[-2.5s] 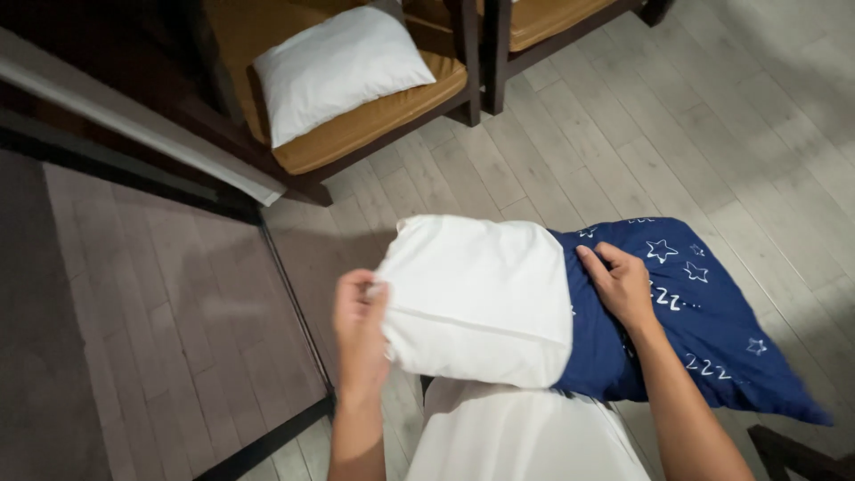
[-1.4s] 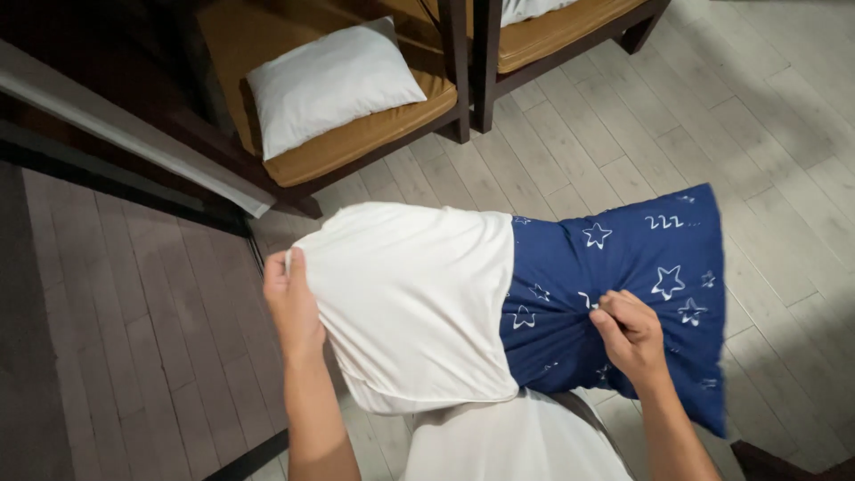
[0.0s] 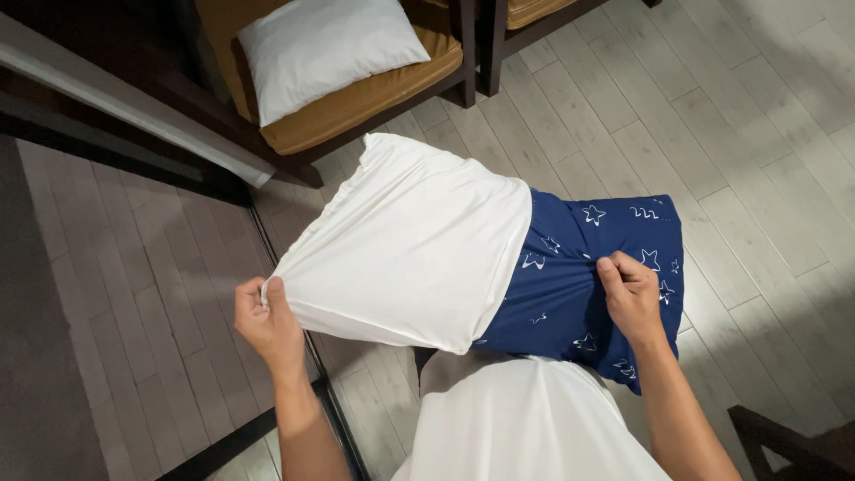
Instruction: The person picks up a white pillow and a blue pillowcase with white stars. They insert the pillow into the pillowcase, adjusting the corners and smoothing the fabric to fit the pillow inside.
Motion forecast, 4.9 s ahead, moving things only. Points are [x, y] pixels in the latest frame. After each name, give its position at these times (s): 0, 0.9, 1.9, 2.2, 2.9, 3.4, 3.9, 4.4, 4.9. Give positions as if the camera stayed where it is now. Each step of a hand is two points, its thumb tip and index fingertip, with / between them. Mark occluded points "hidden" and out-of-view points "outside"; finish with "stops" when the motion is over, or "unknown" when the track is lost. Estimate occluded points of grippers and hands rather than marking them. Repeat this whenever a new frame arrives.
white pillowcase: [407, 247] [438, 274] [437, 273] [451, 265] [421, 277] [478, 295] [491, 289] [509, 217] [451, 246]
blue pillow with white stars: [581, 283] [608, 289] [592, 258] [638, 258] [617, 288] [616, 311] [613, 315] [699, 224] [629, 279]
left hand: [277, 272]/[276, 284] [402, 204]/[372, 198] [351, 273]/[357, 276] [314, 255]/[328, 257] [273, 253]/[288, 253] [461, 315]/[468, 284] [457, 309]/[459, 299] [398, 272]/[400, 275] [305, 238]/[321, 236]
right hand: [600, 259]/[602, 290] [543, 327]/[563, 340] [517, 293]/[512, 241] [557, 288]/[552, 218] [549, 313]/[539, 264] [598, 275]/[574, 268] [542, 219]/[535, 230] [651, 211]/[640, 222] [640, 234]/[632, 242]

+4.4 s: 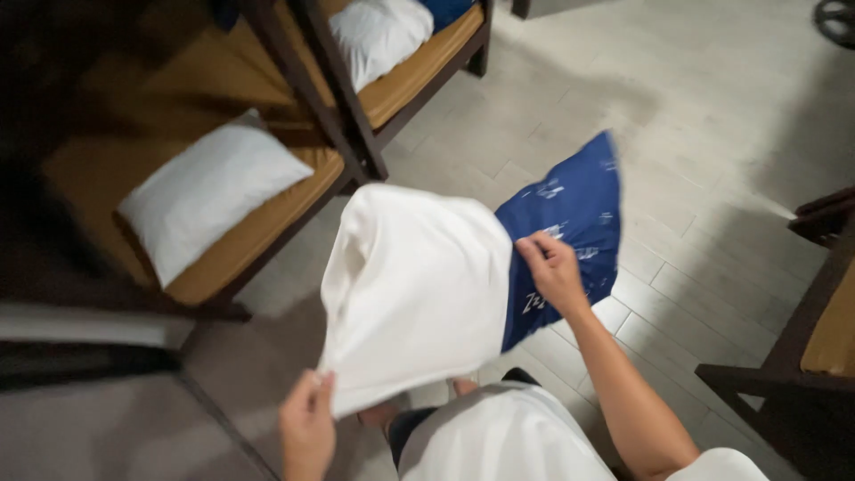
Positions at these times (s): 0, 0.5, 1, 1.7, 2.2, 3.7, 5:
white pillowcase: [414, 291] [370, 340] [390, 353] [346, 371] [373, 344] [358, 385] [362, 292]
blue pillow with white stars: [558, 240] [528, 307] [515, 276] [493, 335] [563, 300] [542, 329] [491, 234]
left hand: [330, 385]/[334, 388] [218, 393]/[237, 384] [334, 326]/[314, 306] [311, 400]/[288, 391] [271, 370]/[266, 364] [216, 399]/[204, 387] [365, 304]/[320, 294]
right hand: [520, 244]/[518, 255] [518, 266]/[516, 275] [495, 317]/[500, 326] [452, 353]/[430, 324] [478, 330]/[474, 313] [504, 396]/[496, 371] [409, 306]/[420, 274]

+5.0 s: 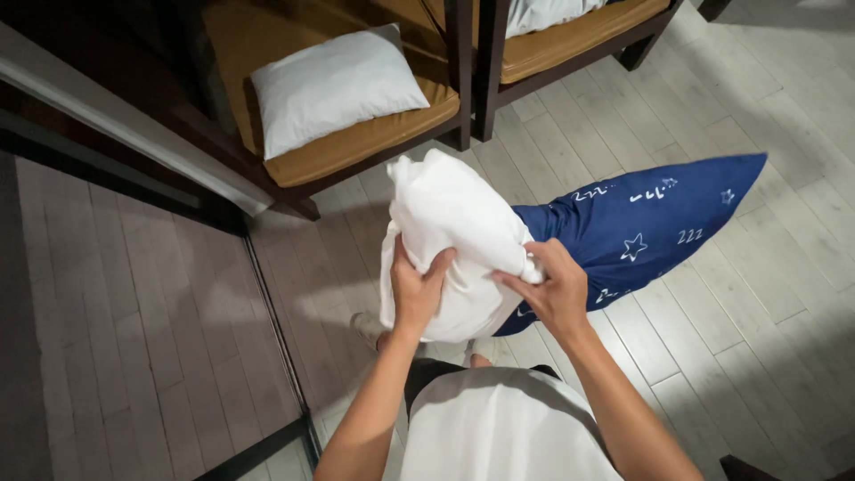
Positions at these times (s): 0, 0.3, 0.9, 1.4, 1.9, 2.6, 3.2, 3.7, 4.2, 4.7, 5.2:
white pillowcase: [457, 243] [462, 293] [423, 285] [458, 313] [439, 306] [439, 319] [453, 327] [444, 299] [454, 275] [472, 346] [439, 316]
blue pillow with white stars: [617, 238] [578, 279] [593, 318] [650, 341] [645, 342] [640, 344] [575, 337] [597, 324] [593, 291] [540, 271] [558, 310]
left hand: [457, 256]/[415, 229] [458, 304]/[426, 276] [328, 292]/[319, 294] [413, 267]/[418, 263] [372, 267]/[366, 262] [385, 279]/[370, 262] [537, 398]/[511, 393] [413, 342]/[395, 354] [417, 242]/[393, 227] [503, 330]/[504, 329] [374, 305]/[377, 309]
right hand: [498, 275]/[522, 249] [539, 293]/[545, 246] [513, 331]/[510, 293] [535, 349]/[516, 309] [537, 344]/[521, 296] [536, 372]/[513, 313] [505, 270]/[499, 264] [541, 257]/[545, 269] [553, 286]/[573, 288] [544, 349]/[562, 305] [503, 343]/[512, 317]

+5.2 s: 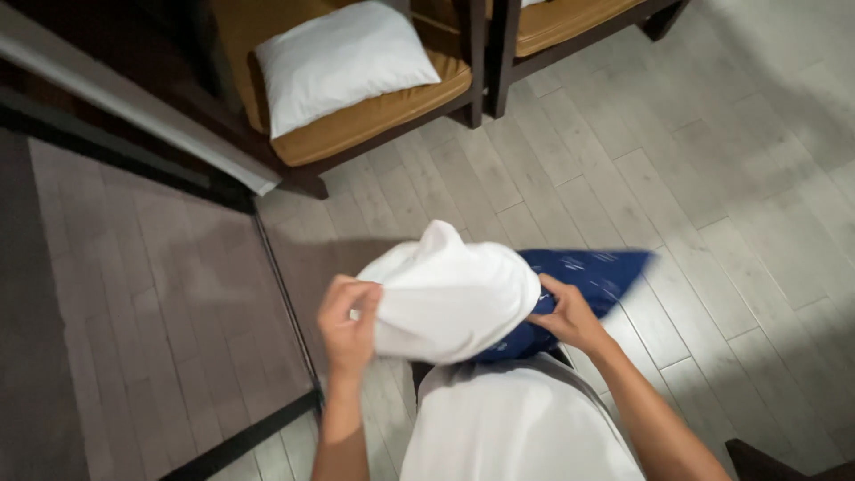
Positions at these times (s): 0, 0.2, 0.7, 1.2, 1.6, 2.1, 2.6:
white pillowcase: [448, 297] [452, 269] [472, 303] [421, 295] [414, 307] [380, 296] [283, 262]
blue pillow with white stars: [568, 291] [612, 324] [611, 312] [598, 311] [597, 309] [571, 303] [499, 216]
left hand: [381, 285]/[384, 289] [356, 284]/[350, 281] [438, 262]/[439, 261] [331, 252]/[335, 257] [300, 266]/[300, 271] [207, 294]/[217, 295] [130, 352]/[148, 340]
right hand: [511, 324]/[520, 298] [522, 318]/[535, 298] [536, 338]/[551, 314] [530, 331]/[548, 311] [533, 334]/[551, 314] [544, 310]/[566, 292] [530, 202]/[535, 216]

